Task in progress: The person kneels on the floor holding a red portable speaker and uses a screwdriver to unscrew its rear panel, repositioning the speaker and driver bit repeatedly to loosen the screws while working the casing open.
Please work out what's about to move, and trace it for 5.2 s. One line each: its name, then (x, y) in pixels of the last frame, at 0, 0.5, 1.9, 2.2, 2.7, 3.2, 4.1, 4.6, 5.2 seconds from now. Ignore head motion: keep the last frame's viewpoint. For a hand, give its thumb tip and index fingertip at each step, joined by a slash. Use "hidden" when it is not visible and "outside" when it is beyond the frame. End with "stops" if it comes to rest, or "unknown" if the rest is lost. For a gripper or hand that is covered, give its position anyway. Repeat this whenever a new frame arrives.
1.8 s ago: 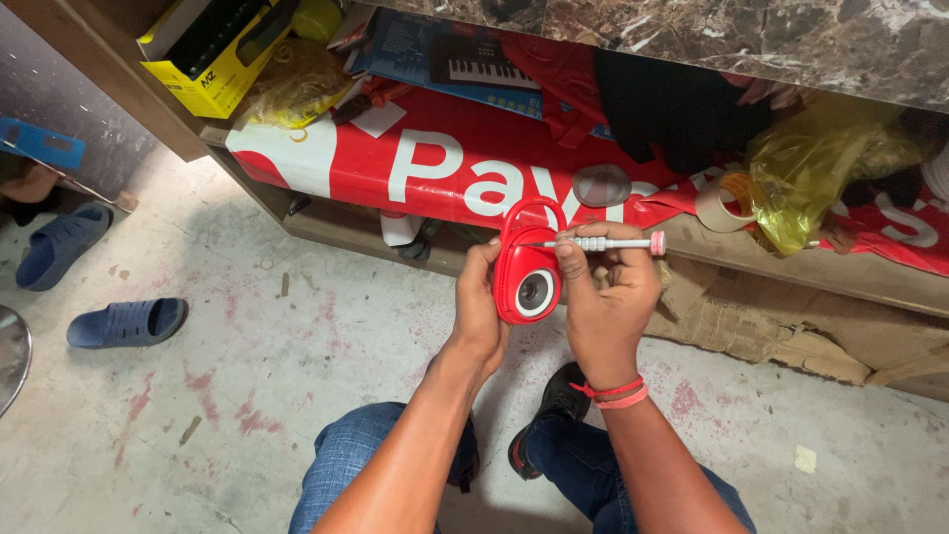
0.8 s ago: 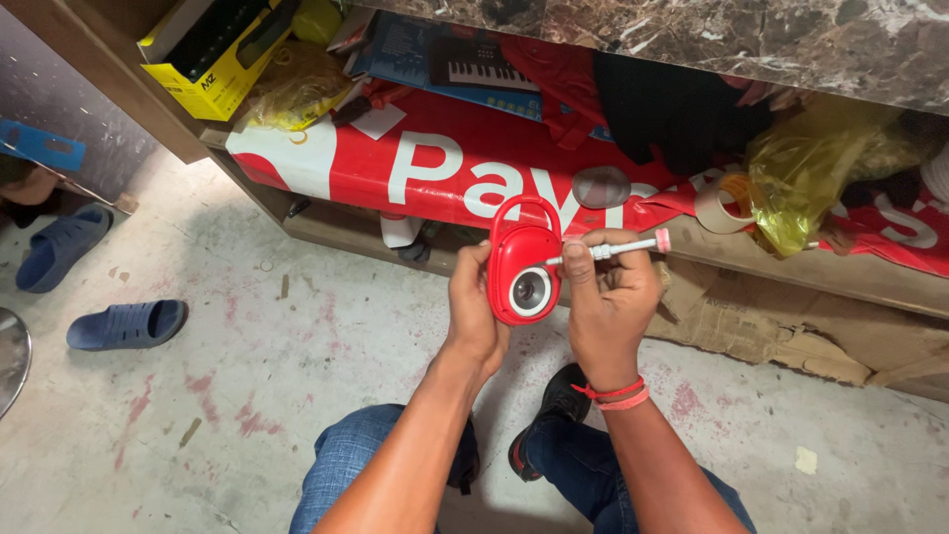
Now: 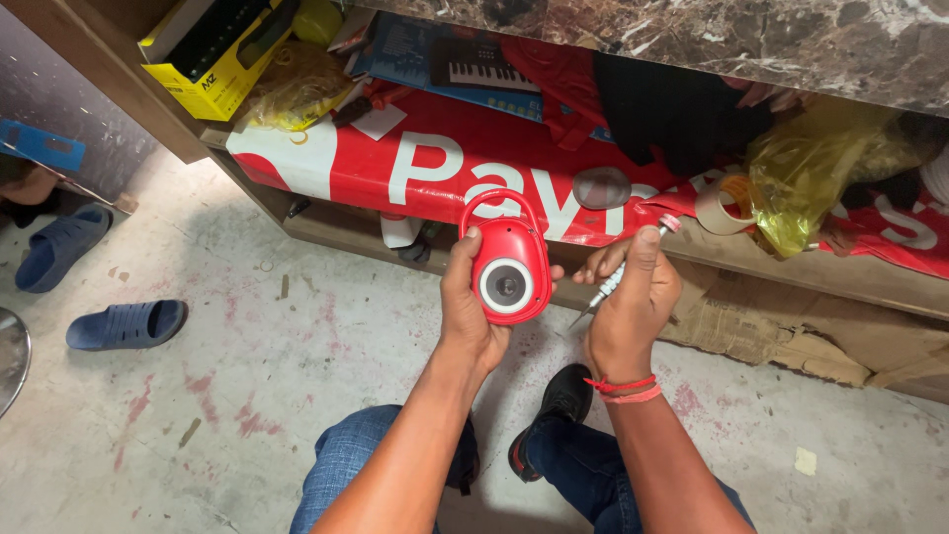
silver screwdriver with pink cap: (621, 273) (632, 260) (611, 265) (601, 266) (600, 262) stops
left hand: (469, 226)/(528, 235) (471, 228)/(525, 231) (462, 233)/(497, 228) (467, 233)/(500, 228) (476, 233)/(505, 230) stops
right hand: (656, 235)/(608, 272) (667, 232)/(620, 259) (623, 243)/(597, 258) (603, 245)/(587, 264) (600, 242)/(587, 259) (599, 241)/(584, 258) (597, 240)/(584, 257) (592, 239)/(581, 258) (587, 240)/(577, 258)

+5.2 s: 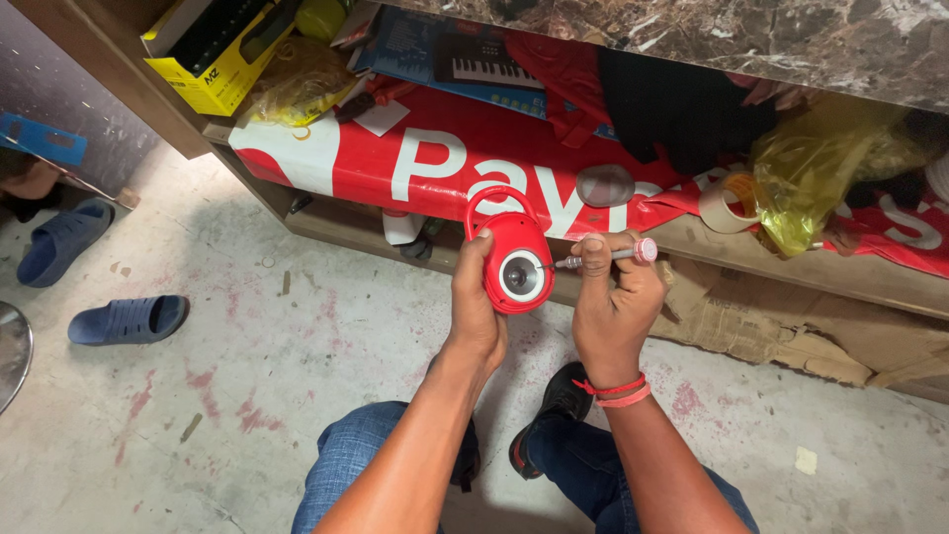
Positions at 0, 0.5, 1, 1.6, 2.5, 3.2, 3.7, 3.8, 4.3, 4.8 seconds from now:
left hand: (480, 232)/(511, 227) (482, 231)/(513, 228) (483, 232)/(510, 228) (487, 234)/(507, 227) (518, 256)/(518, 230) (517, 257)/(519, 229) (522, 258)/(521, 231) stops
right hand: (590, 238)/(580, 255) (602, 240)/(587, 257) (598, 237)/(586, 254) (601, 235)/(588, 252) (612, 232)/(591, 251) (614, 229)/(590, 249) (615, 232)/(591, 250) (615, 231)/(591, 251) (611, 231)/(589, 248) (606, 230)/(587, 246)

